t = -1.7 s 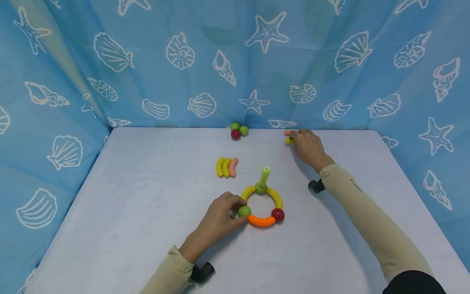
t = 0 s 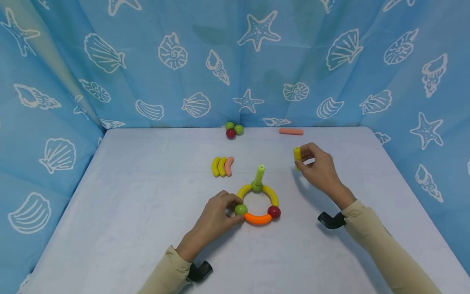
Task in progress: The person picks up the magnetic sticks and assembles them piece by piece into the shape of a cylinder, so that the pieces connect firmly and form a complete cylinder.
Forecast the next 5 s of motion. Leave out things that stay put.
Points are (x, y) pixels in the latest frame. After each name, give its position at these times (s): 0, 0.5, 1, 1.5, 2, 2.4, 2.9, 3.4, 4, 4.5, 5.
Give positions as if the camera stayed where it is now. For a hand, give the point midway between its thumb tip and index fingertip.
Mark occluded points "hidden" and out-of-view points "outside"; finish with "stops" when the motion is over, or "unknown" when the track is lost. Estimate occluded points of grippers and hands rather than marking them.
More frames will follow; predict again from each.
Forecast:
yellow straight magnetic stick: (297, 156) (299, 165) (296, 174) (293, 180) (287, 187) (273, 192) (252, 197) (242, 197) stops
right hand: (298, 156) (301, 163) (299, 171) (295, 177) (289, 184) (274, 190) (254, 196) (244, 196) (243, 198) (243, 199) (249, 201)

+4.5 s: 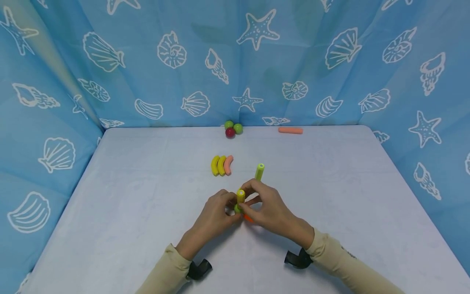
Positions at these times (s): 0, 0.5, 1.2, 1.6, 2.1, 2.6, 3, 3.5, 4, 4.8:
right hand: (243, 198) (249, 199) (271, 197) (282, 186) (288, 174) (292, 164) (292, 158) (291, 150) (290, 143) (287, 136)

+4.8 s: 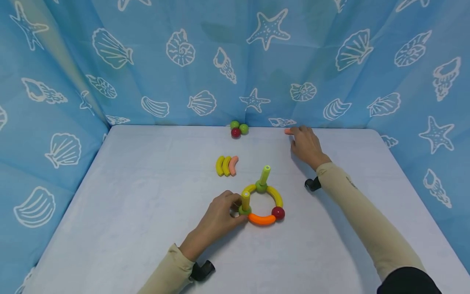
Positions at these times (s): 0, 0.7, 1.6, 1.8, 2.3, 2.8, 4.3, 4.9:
pink straight magnetic stick: (292, 131) (290, 132) (291, 136) (290, 134) (291, 134) (293, 140) (290, 185) (289, 197)
right hand: (293, 138) (291, 134) (292, 136) (291, 135) (292, 135) (291, 140) (290, 181) (289, 195)

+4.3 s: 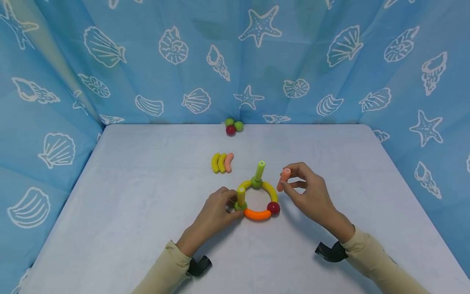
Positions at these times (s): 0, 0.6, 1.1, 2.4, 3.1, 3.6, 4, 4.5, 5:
pink straight magnetic stick: (283, 180) (283, 192) (278, 198) (278, 201) (274, 199) stops
left hand: (246, 207) (246, 206) (246, 206) (246, 206) (244, 205) (242, 205) (228, 193) (214, 164) (218, 145)
right hand: (284, 177) (283, 190) (279, 198) (277, 206) (273, 208) stops

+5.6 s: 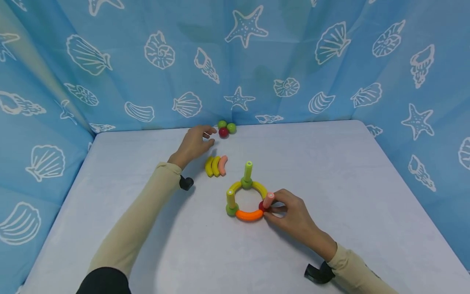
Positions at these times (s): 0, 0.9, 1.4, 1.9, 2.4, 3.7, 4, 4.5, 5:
red magnetic ball: (224, 132) (225, 131) (225, 131) (223, 132) (220, 132) (189, 147) (184, 155) (186, 169) (200, 175)
left hand: (220, 137) (232, 133) (231, 134) (231, 135) (228, 135) (198, 148) (193, 157) (195, 171) (209, 177)

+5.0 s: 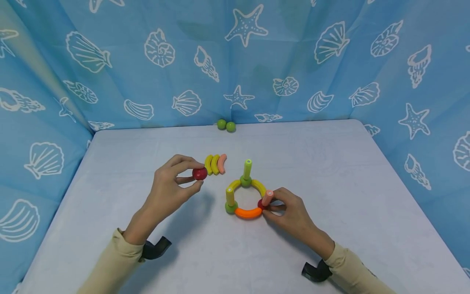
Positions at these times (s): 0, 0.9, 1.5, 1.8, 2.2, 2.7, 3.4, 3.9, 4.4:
red magnetic ball: (200, 173) (228, 163) (244, 157) (248, 157) stops
left hand: (209, 175) (235, 164) (250, 159) (254, 158) (255, 159) (250, 153) (221, 146) (219, 134) (223, 126)

